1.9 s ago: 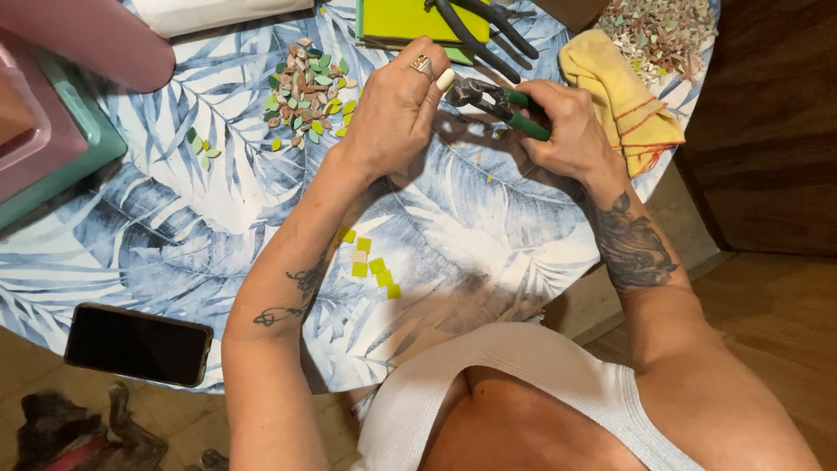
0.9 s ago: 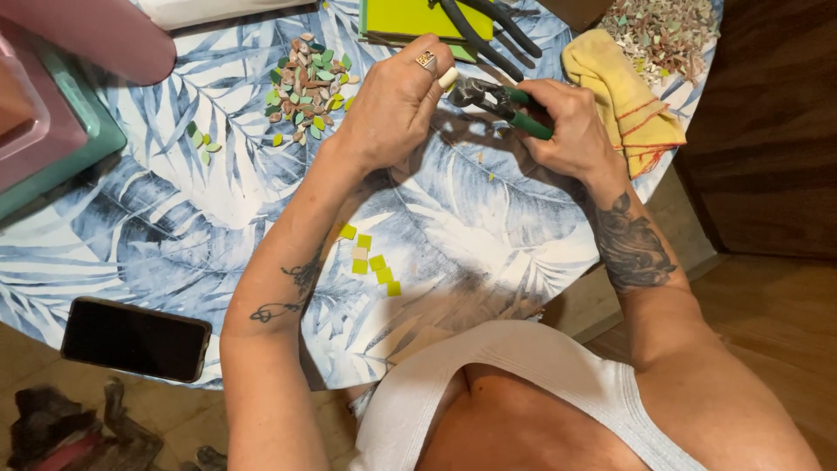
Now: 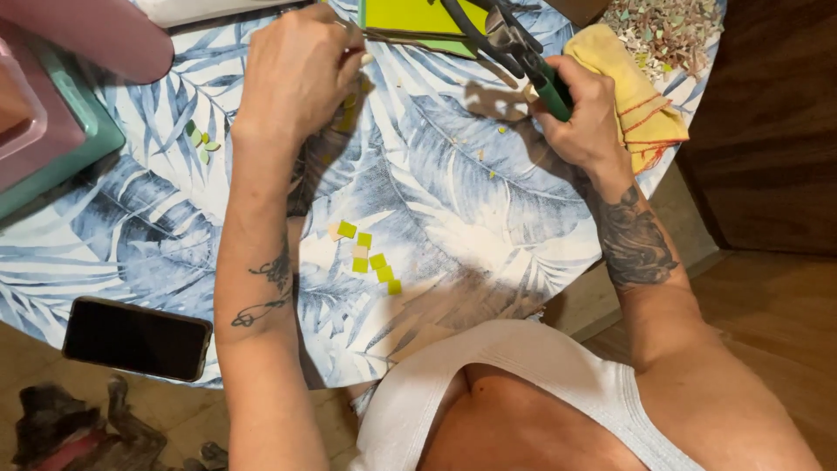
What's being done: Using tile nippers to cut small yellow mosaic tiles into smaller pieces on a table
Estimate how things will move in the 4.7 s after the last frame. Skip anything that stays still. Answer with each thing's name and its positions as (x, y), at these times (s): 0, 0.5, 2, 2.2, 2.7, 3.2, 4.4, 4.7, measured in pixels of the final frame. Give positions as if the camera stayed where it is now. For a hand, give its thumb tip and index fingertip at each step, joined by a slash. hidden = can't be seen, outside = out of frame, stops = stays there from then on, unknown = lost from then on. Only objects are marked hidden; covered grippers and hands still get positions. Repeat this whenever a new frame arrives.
green-handled tile nippers: (528, 60) (516, 71) (514, 71) (514, 73) (511, 73) (515, 66) (510, 72) (520, 72)
small yellow mosaic tile: (385, 273) (385, 273) (385, 273) (385, 273) (385, 273) (385, 273) (430, 143) (446, 99)
left hand: (367, 51)/(351, 49) (376, 48)/(355, 38) (501, 154)/(462, 87) (471, 136)/(412, 73) (517, 198)/(498, 123) (499, 178)/(511, 121) (407, 274)/(394, 276) (436, 91)/(442, 85)

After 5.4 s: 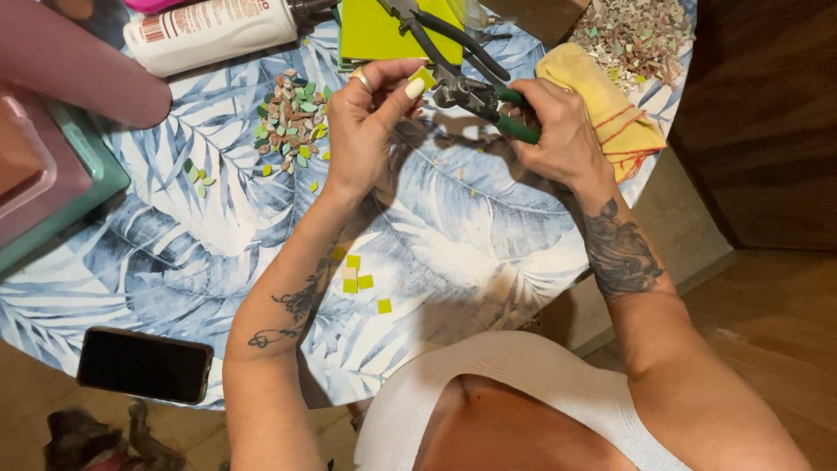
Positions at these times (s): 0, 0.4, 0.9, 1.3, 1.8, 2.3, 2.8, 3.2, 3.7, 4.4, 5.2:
green-handled tile nippers: (485, 102) (477, 105) (483, 112) (478, 114) (474, 118) stops
small yellow mosaic tile: (422, 80) (427, 85) (425, 94) (424, 101) (419, 100) (420, 100) (421, 104) stops
left hand: (418, 86)/(420, 66) (420, 91)/(422, 72) (408, 87)/(406, 93) (416, 96)/(407, 123) (409, 94)/(402, 121) (411, 97)/(404, 126) (411, 100)/(404, 127) (409, 100)/(401, 129) (407, 98)/(404, 123) (405, 103)/(393, 135) (408, 102)/(397, 127)
right hand: (513, 126)/(507, 95) (508, 131)/(498, 96) (506, 128)/(499, 120) (511, 130)/(495, 108) (505, 132)/(493, 107) (502, 135)/(493, 105) (504, 134)/(501, 123) (502, 134)/(498, 126) (506, 135)/(494, 119) (498, 139)/(485, 117) (498, 135)/(488, 113)

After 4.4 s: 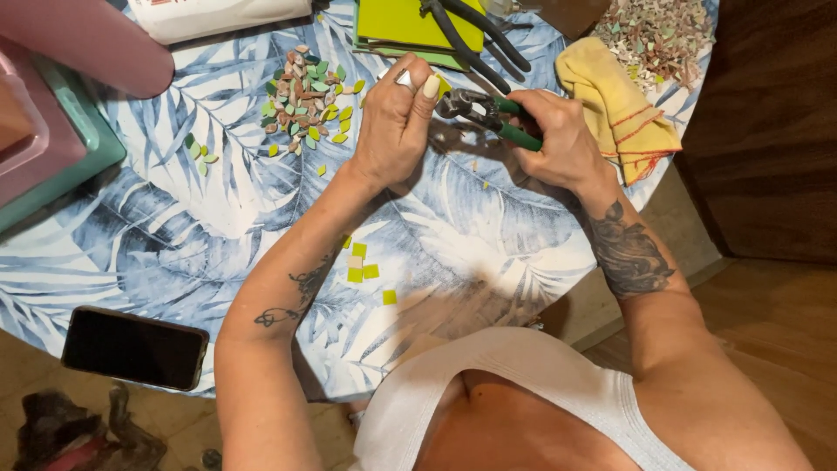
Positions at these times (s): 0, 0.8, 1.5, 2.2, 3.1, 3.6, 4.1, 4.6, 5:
left hand: (431, 83)/(413, 117) (434, 82)/(419, 109) (436, 85)/(418, 108) (437, 90)/(430, 107) (435, 88)/(423, 112) (433, 88)/(421, 112) (433, 92)/(416, 111) (434, 96)/(416, 113) (435, 93)/(425, 108)
right hand: (516, 129)/(504, 106) (516, 125)/(507, 102) (518, 125)/(508, 107) (524, 122)/(514, 111) (518, 122)/(515, 120) (525, 125)/(521, 128) (516, 129)/(505, 104) (516, 125)/(507, 117) (521, 125)/(513, 118)

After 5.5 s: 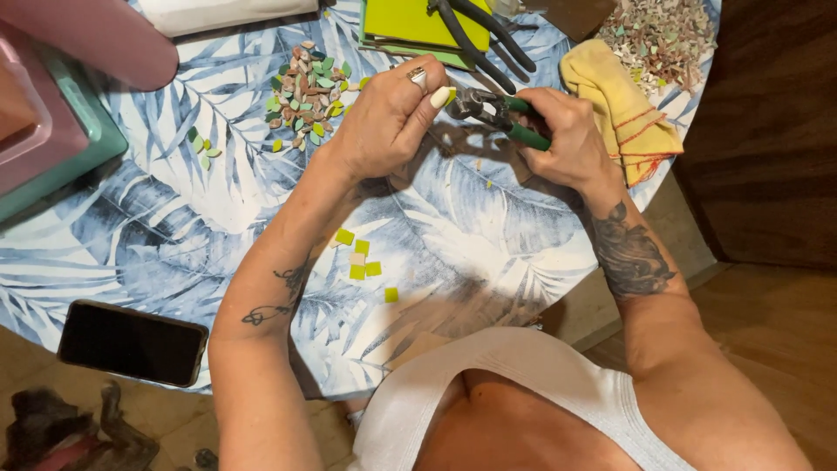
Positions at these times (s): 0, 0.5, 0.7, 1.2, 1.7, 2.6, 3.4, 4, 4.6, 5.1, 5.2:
green-handled tile nippers: (498, 113) (498, 114) (498, 115) (498, 116) (497, 117) (496, 118) (509, 98) (511, 94) (508, 95) (495, 111) (493, 111)
small yellow mosaic tile: (450, 96) (448, 100) (448, 101) (446, 105) (447, 104) (446, 108) (452, 94) (454, 88) (450, 65) (444, 87) (445, 89)
left hand: (443, 92)/(426, 106) (443, 95)/(427, 106) (444, 97)/(426, 109) (442, 101)/(421, 113) (443, 100)/(423, 111) (441, 103)/(419, 114) (443, 87)/(435, 101) (442, 84)/(447, 91) (434, 68)/(449, 52) (438, 77)/(462, 42) (438, 78)/(465, 46)
right hand: (521, 124)/(514, 108) (526, 126)/(512, 103) (527, 122)/(515, 113) (523, 122)/(524, 126) (523, 129)/(510, 111) (521, 129)/(510, 120) (530, 124)/(522, 98) (528, 124)/(524, 90) (533, 120)/(522, 91) (525, 131)/(511, 98) (516, 129)/(509, 102)

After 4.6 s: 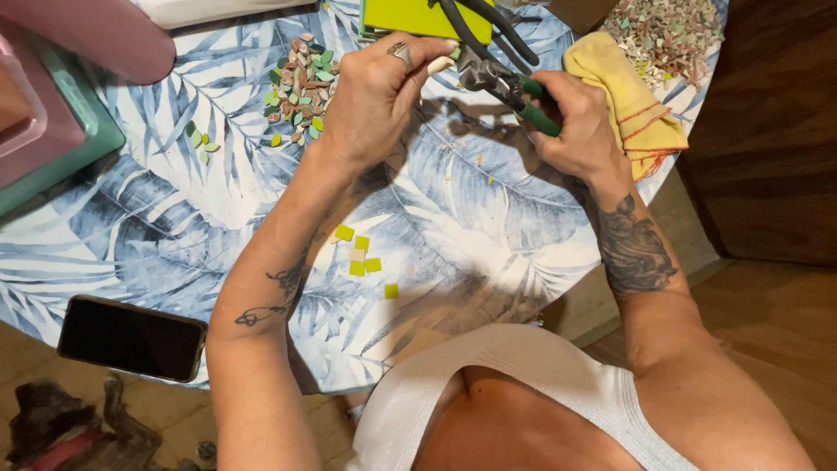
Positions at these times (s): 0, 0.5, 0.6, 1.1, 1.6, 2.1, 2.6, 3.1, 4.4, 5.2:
green-handled tile nippers: (511, 89) (498, 105) stops
small yellow mosaic tile: (452, 58) (446, 80) (447, 82) stops
left hand: (435, 61)/(451, 44) (440, 70)/(465, 33) (440, 71)/(468, 38) (429, 78)/(471, 41) (442, 81)/(430, 92) (442, 82)/(431, 96) (442, 84)/(431, 98) (441, 84)/(435, 95) (442, 78)/(435, 93) (436, 89)/(426, 98)
right hand: (536, 114)/(525, 85) (528, 126)/(515, 92) (519, 124)/(512, 96) (525, 118)/(513, 104) (528, 118)/(514, 110) (529, 120)/(515, 100) (523, 120)/(518, 116) (522, 122)/(519, 117) (524, 117)/(513, 110) (526, 127)/(513, 95)

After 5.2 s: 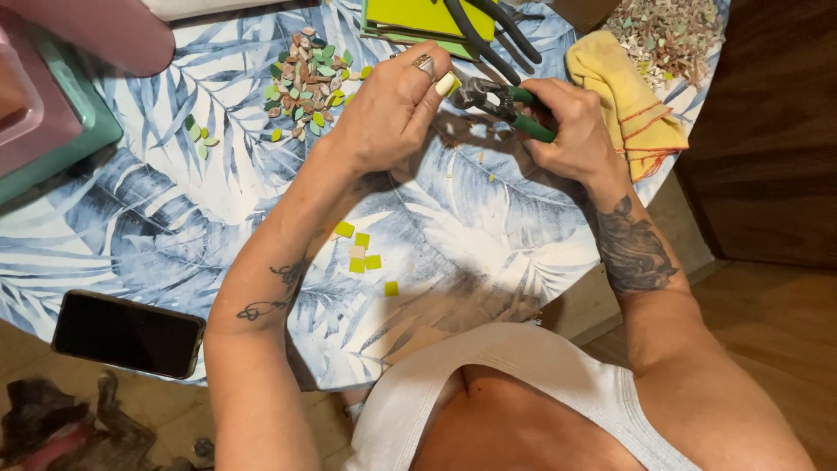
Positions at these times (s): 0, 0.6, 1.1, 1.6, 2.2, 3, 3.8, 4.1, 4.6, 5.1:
right hand: (528, 125)/(516, 93) (530, 124)/(516, 98) (530, 121)/(523, 113) (524, 119)/(515, 102) (526, 118)/(518, 111) (532, 116)/(533, 120) (523, 119)/(518, 96) (525, 116)/(521, 105) (527, 123)/(516, 98) (526, 124)/(516, 98)

